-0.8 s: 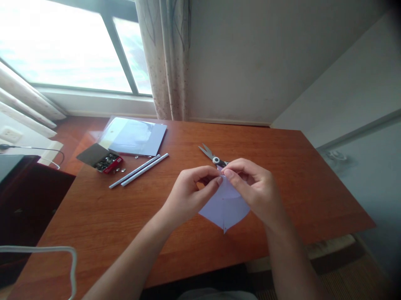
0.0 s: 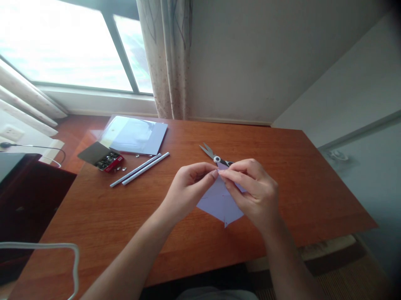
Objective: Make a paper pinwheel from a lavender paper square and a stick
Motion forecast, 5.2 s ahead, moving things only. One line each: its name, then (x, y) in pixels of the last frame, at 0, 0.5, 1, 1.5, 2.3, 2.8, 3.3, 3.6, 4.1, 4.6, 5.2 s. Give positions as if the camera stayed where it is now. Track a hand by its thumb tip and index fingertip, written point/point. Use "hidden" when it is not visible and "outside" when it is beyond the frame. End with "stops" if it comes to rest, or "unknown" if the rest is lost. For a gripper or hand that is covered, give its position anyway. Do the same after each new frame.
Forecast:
lavender paper square with diagonal cuts: (223, 197) (223, 195) (224, 196) (222, 195) (223, 193) (224, 193) (222, 192) (222, 192) (218, 190) (217, 196) (218, 193)
left hand: (225, 174)/(226, 179) (223, 172)/(225, 176) (223, 174)/(223, 178) (220, 177)/(222, 181) (218, 176)/(222, 175) (215, 176)/(221, 177) (216, 175)/(221, 176) (217, 178)/(223, 176) (211, 174)/(216, 171) (210, 176)/(217, 172) (210, 171)/(217, 170)
right hand: (228, 176)/(218, 175) (227, 176)/(217, 174) (230, 172)/(224, 173) (226, 175)/(223, 177) (226, 175)/(224, 178) (227, 175)/(226, 178) (225, 174)/(225, 178) (226, 173)/(224, 177) (222, 172)/(215, 170) (221, 172)/(213, 171) (230, 179)/(211, 170)

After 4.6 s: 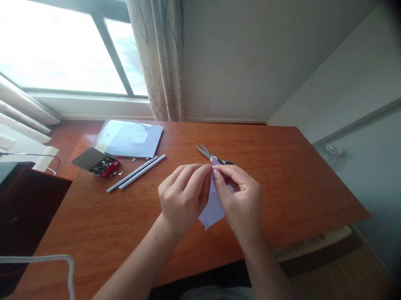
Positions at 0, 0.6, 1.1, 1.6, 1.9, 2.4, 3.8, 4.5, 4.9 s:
lavender paper square with diagonal cuts: (213, 196) (214, 193) (215, 192) (217, 197) (224, 214) (224, 221) (221, 218) (217, 224) (216, 223)
left hand: (206, 176)/(212, 172) (206, 172)/(212, 171) (208, 173)/(214, 170) (211, 173)/(216, 173) (217, 178)/(222, 174) (222, 178)/(221, 177) (222, 177)/(222, 175) (216, 181)/(219, 177) (218, 179)/(219, 177)
right hand: (216, 172)/(209, 171) (226, 179)/(207, 171) (231, 182)/(209, 170) (228, 172)/(222, 159) (223, 177)/(221, 170) (221, 174)/(220, 169) (222, 173)/(223, 179) (229, 166)/(225, 169) (229, 177)/(227, 167)

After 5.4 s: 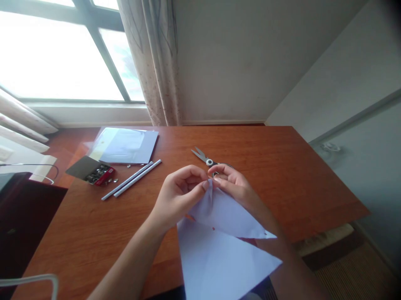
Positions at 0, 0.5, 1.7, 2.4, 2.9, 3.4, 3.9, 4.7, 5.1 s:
lavender paper square with diagonal cuts: (215, 231) (214, 225) (210, 229) (203, 231) stops
black and white scissors: (209, 163) (210, 163) (267, 166) (219, 182) stops
left hand: (213, 183)/(208, 184) (213, 182)/(207, 184) (214, 182)/(210, 181) (208, 176)/(205, 174) (209, 179)/(203, 177) (209, 180)/(206, 179) (208, 181)/(207, 180) stops
right hand: (212, 182)/(211, 174) (226, 170)/(225, 164) (251, 193)/(249, 165) (228, 199)/(220, 180) (231, 198)/(224, 175) stops

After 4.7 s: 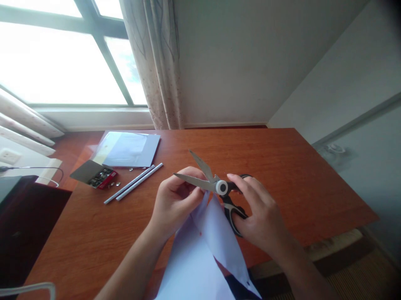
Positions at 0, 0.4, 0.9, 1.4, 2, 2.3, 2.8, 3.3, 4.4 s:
lavender paper square with diagonal cuts: (201, 238) (202, 238) (203, 237) (206, 235) (220, 221) (220, 221) (218, 206) (215, 214) (215, 212)
black and white scissors: (221, 187) (221, 187) (226, 182) (243, 164) (236, 163) (234, 163) (226, 164) (217, 169) (234, 154)
left hand: (209, 186)/(209, 186) (208, 187)/(209, 187) (211, 184)/(207, 184) (209, 181)/(205, 182) (210, 185)/(213, 181) (213, 188)/(213, 186) (212, 185)/(211, 184) (213, 185)/(209, 186) (207, 175)/(208, 184)
right hand: (233, 202)/(227, 177) (233, 202)/(228, 177) (234, 197)/(229, 175) (239, 193)/(231, 178) (228, 192)/(225, 175) (228, 189)/(225, 173) (223, 190)/(227, 163) (216, 194)/(213, 170) (222, 180)/(225, 163)

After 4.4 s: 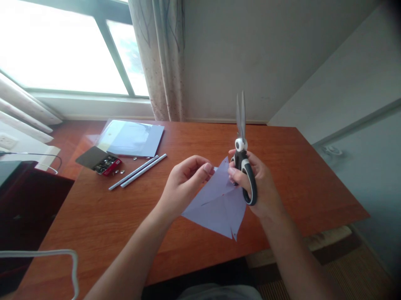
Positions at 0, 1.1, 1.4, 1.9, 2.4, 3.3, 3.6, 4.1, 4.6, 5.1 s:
lavender paper square with diagonal cuts: (219, 200) (207, 182) (213, 182) (212, 180) (219, 183) (217, 194) (217, 199) stops
black and white scissors: (241, 146) (255, 146) (223, 159) (218, 162) stops
left hand: (213, 165)/(213, 174) (204, 162)/(202, 169) (203, 162)/(199, 169) (208, 163)/(205, 169) (214, 166)/(211, 173) (221, 176)/(213, 187) (223, 178)/(219, 187) (222, 176)/(220, 184) (220, 173)/(219, 179) (220, 174)/(221, 177)
right hand: (227, 170)/(230, 155) (247, 156)/(248, 151) (230, 177)/(230, 175) (228, 180)/(229, 181) (243, 187)/(241, 197) (224, 170)/(219, 169) (221, 172)/(220, 172) (223, 173)/(220, 174) (223, 175)/(216, 176) (224, 175)/(214, 173)

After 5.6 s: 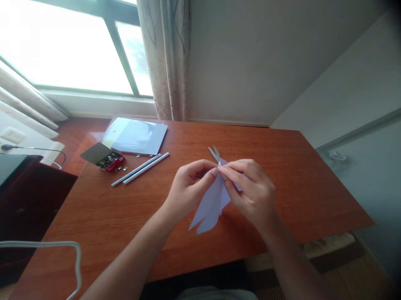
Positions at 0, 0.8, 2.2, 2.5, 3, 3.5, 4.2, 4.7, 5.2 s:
left hand: (222, 172)/(223, 176) (225, 172)/(219, 176) (225, 174)/(222, 179) (223, 171)/(219, 176) (226, 176)/(217, 177) (229, 181)/(226, 179) (224, 174)/(222, 179) stops
right hand: (227, 176)/(215, 171) (224, 173)/(224, 179) (224, 169)/(221, 173) (223, 174)/(222, 176) (222, 174)/(220, 173) (228, 173)/(220, 175) (228, 176)/(218, 176) (228, 179)/(216, 176) (228, 174)/(221, 175)

